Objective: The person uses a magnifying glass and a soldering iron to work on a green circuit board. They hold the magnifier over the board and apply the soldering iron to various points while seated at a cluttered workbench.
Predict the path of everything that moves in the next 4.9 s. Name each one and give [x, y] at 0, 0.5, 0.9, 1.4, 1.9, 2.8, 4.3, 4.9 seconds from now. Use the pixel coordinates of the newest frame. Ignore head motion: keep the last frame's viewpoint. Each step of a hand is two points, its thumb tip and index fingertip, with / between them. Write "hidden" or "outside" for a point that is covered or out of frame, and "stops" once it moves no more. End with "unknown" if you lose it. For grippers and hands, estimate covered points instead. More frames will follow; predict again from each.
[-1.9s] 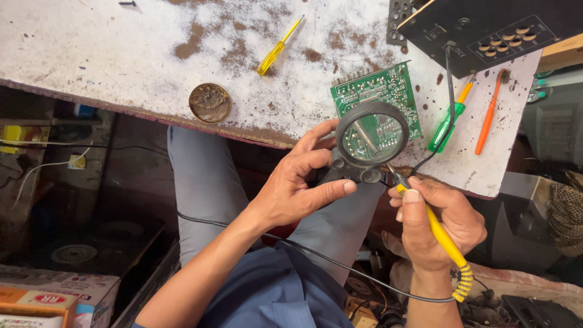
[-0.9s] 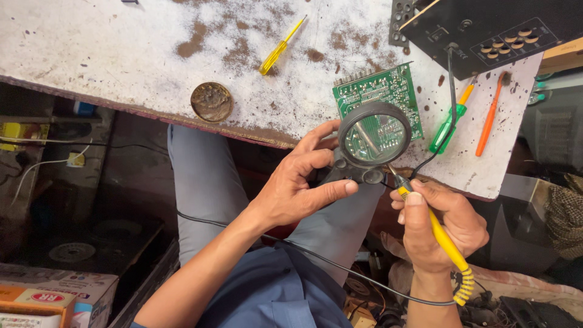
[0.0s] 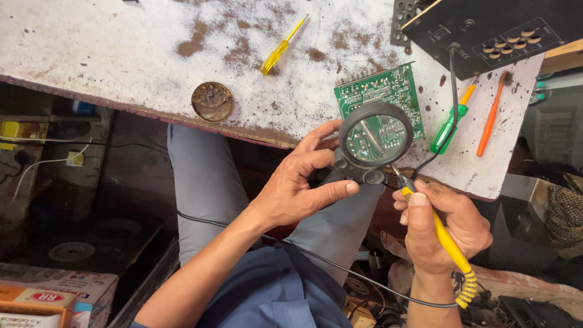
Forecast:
yellow soldering iron: [436, 225] [440, 226] [429, 225] [438, 228] [434, 226] [455, 209] [459, 208] [448, 215]
right hand: [421, 193]/[421, 190] [429, 196]/[429, 193] [415, 194]/[417, 188] [423, 198]/[431, 190] [419, 196]/[422, 190] [455, 189]/[447, 190] [460, 187]/[453, 193] [443, 188]/[436, 189]

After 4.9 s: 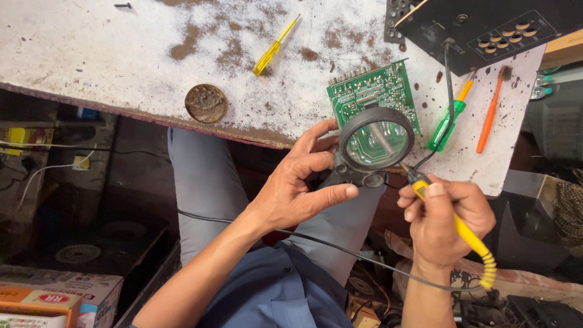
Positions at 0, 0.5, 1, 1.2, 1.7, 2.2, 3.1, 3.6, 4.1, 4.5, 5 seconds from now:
yellow soldering iron: [444, 212] [432, 228] [442, 225] [441, 221] [440, 216] [443, 217] [447, 216] [451, 219] [437, 223] [444, 216] [444, 214]
right hand: [437, 185]/[431, 187] [415, 194]/[419, 188] [433, 193]/[432, 191] [435, 191]/[433, 186] [431, 186]/[428, 182] [436, 187]/[431, 187] [437, 183]/[432, 184] [443, 188]/[439, 189] [428, 194]/[425, 190] [438, 187]/[430, 188] [439, 186]/[431, 189]

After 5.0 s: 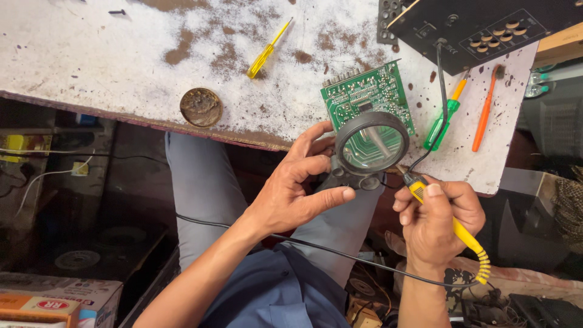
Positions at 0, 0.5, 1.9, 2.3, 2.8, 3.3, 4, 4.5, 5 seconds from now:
yellow soldering iron: [442, 215] [445, 215] [432, 227] [443, 234] [427, 232] [426, 232] [427, 232] [423, 231] [428, 232]
left hand: [350, 200]/[346, 176] [350, 199]/[346, 176] [349, 201]/[349, 173] [350, 202]/[340, 183] [349, 202]/[334, 184] stops
right hand: [436, 187]/[428, 190] [437, 186]/[428, 187] [418, 199]/[419, 196] [435, 204]/[431, 201] [410, 202]/[415, 195] [408, 201]/[412, 196] [410, 203]/[416, 194] [406, 200]/[410, 192] [412, 201]/[414, 199]

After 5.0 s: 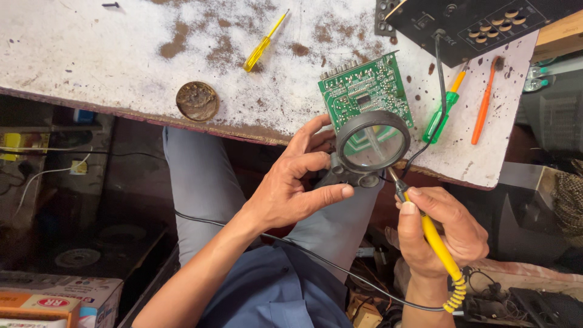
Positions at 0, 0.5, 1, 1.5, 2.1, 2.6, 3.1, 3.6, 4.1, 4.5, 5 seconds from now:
yellow soldering iron: [427, 227] [424, 229] [426, 231] [423, 230] [433, 235] [444, 230] [447, 212] [450, 212] [448, 211] [455, 210] [451, 206]
right hand: [411, 196]/[413, 193] [407, 199]/[411, 191] [409, 200]/[414, 191] [404, 198]/[410, 189] [420, 207]/[423, 203] [437, 206]/[432, 201] [444, 190]/[435, 193] [447, 190]/[439, 193] [446, 188]/[437, 193] [454, 188]/[445, 190] [448, 181]/[442, 187]

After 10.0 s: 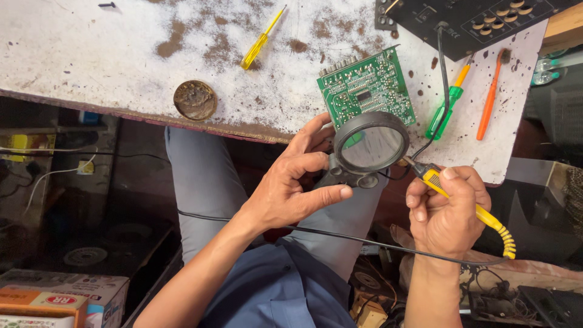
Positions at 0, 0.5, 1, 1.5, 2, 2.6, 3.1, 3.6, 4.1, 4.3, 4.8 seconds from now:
yellow soldering iron: [458, 199] [460, 200] [459, 200] [463, 207] [460, 208] [455, 209] [453, 209] [453, 209] [453, 209] [453, 209] [458, 211]
right hand: [452, 174]/[440, 180] [454, 176]/[443, 184] [453, 174]/[443, 184] [460, 183]/[452, 191] [457, 185]/[448, 190] [453, 186]/[443, 194] [449, 185]/[442, 192] [450, 186]/[442, 190] [450, 185]/[443, 190] [450, 184]/[443, 190] [457, 186]/[447, 192]

